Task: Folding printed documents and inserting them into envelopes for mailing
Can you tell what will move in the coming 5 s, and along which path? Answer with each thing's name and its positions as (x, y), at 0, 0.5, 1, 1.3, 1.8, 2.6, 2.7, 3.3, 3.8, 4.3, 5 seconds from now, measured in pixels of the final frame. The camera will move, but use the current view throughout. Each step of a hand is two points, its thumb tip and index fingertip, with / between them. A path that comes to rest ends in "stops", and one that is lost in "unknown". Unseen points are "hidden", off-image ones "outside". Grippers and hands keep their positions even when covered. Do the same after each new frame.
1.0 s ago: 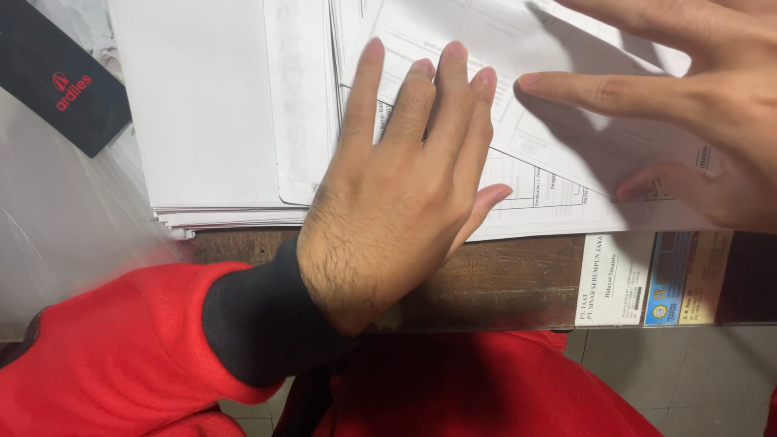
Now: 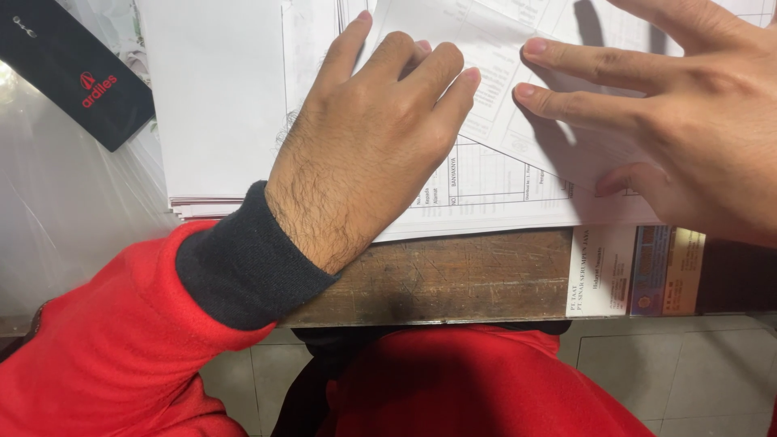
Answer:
printed white form sheet: (510, 55) (510, 55) (510, 55) (510, 55) (510, 55) (510, 55) (510, 55) (510, 55) (510, 55) (571, 47) (605, 71)
left hand: (425, 77)/(447, 90) (446, 83)/(456, 82) (423, 91)/(454, 85) (421, 89)/(448, 89) (424, 76)/(450, 82) (438, 106)/outside (438, 104)/outside (436, 105)/outside (435, 104)/outside (469, 136)/(507, 37) unknown
right hand: (605, 190)/(531, 85) (599, 197)/(538, 90) (599, 195)/(537, 90) (604, 183)/(541, 90) (599, 178)/(550, 82) (623, 180)/(462, 39) (625, 188)/(486, 40) (637, 184)/(642, 85) (671, 150)/(676, 113) (649, 123)/(684, 126) unknown

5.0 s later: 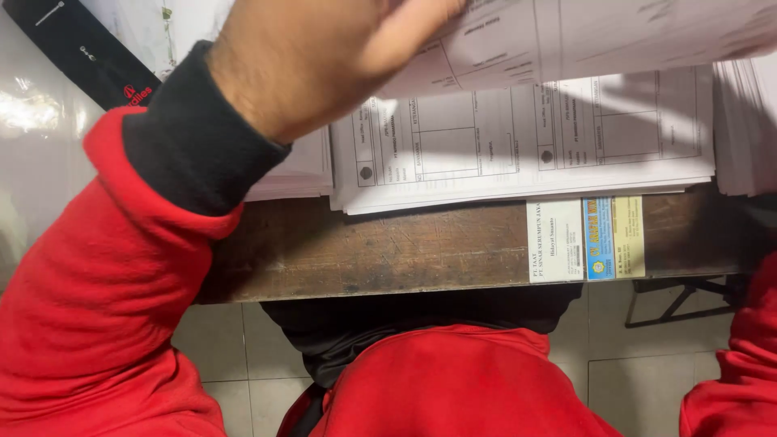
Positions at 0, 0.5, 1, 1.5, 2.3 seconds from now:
printed white form sheet: (503, 66) (518, 81) (493, 100) (519, 159) (515, 156)

